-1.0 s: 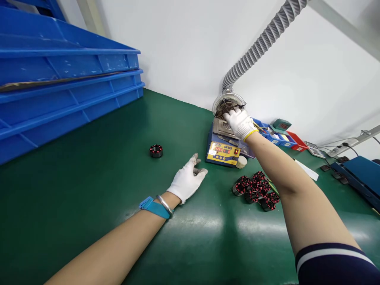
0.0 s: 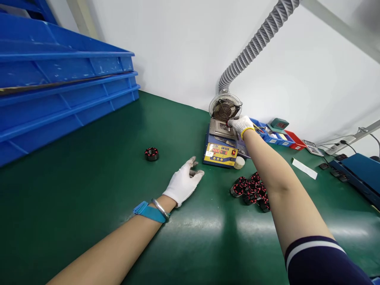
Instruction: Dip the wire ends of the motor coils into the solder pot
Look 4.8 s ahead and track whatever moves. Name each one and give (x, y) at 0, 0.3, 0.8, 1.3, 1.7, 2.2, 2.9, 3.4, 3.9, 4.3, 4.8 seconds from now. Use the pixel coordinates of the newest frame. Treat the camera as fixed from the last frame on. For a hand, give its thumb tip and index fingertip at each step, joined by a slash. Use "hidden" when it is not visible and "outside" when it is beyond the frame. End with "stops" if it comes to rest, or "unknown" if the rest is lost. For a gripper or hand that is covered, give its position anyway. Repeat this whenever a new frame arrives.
red and black motor coil: (230, 124) (227, 124) (227, 123) (230, 121) (236, 192) (240, 198) (244, 205) stops
red and black motor coil: (151, 154) (151, 154) (151, 154) (151, 154) (151, 154) (175, 164) (202, 182) (204, 182) (207, 181) (209, 177) (207, 178)
left hand: (201, 171)/(196, 158) (201, 171)/(196, 158) (202, 171)/(196, 159) (200, 170)/(194, 157) (176, 156)/(153, 139) (186, 169)/(177, 159) (208, 190)/(209, 173) (201, 189)/(199, 190) (198, 176)/(194, 183) (209, 192)/(210, 186) (215, 190)/(209, 195)
right hand: (229, 123)/(232, 123) (226, 122)/(228, 122) (227, 121)/(230, 121) (230, 120)/(231, 120) (238, 189)/(230, 182) (229, 211)/(227, 191) (209, 187)/(210, 179) (209, 188)/(214, 179) (213, 183)/(213, 178) (216, 179)/(213, 172) (213, 182)/(213, 174)

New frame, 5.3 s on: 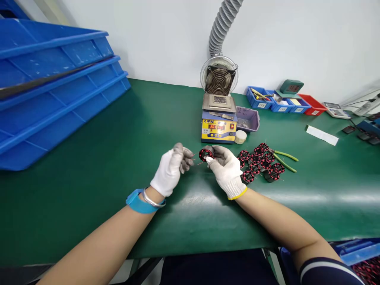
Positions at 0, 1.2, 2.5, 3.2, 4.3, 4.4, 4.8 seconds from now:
red and black motor coil: (206, 154) (223, 89) (203, 127) (220, 92) (222, 87) (224, 88) (223, 90)
left hand: (183, 145)/(191, 157) (202, 153)/(203, 155) (198, 153)/(189, 135) (202, 153)/(195, 138) stops
right hand: (207, 158)/(212, 148) (223, 97)/(223, 87) (203, 126)/(206, 121) (219, 93)/(222, 89) (221, 88)/(223, 88) (222, 89)/(224, 88) (222, 92)/(225, 90)

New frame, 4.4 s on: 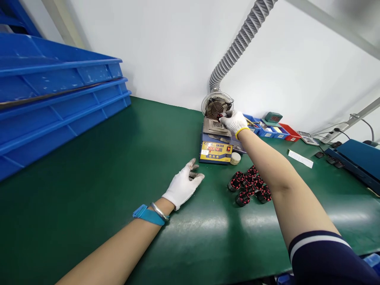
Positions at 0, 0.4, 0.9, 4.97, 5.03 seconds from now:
red and black motor coil: (223, 117) (221, 118) (262, 183) hidden hidden
right hand: (221, 118)/(222, 117) (221, 120)/(222, 118) (262, 182)/(253, 177) outside outside

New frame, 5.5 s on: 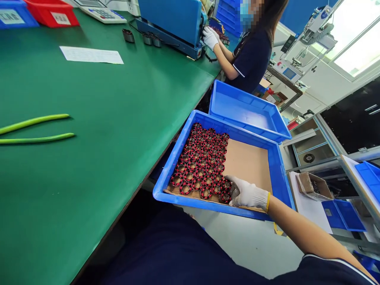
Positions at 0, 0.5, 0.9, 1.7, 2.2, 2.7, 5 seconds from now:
bunch of red and black motor coils: hidden outside outside outside outside outside (231, 174)
right hand: (230, 206)/(225, 178) (143, 211)/(112, 179) outside outside outside unknown

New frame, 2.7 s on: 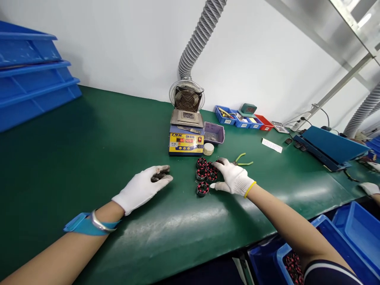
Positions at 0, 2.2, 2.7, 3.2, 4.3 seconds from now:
red and black motor coil: (202, 188) (202, 188) (202, 188) (202, 188) (194, 184)
bunch of red and black motor coils: (214, 173) outside outside hidden hidden
right hand: (212, 188)/(214, 163) outside outside (311, 271)/(311, 242) (193, 195)/(198, 173)

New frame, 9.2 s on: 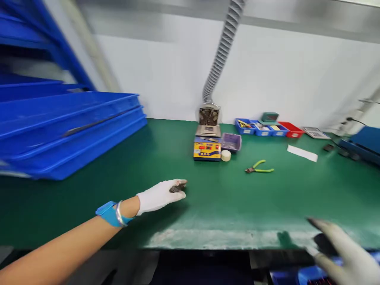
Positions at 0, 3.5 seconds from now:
right hand: (297, 237)/(289, 214) outside

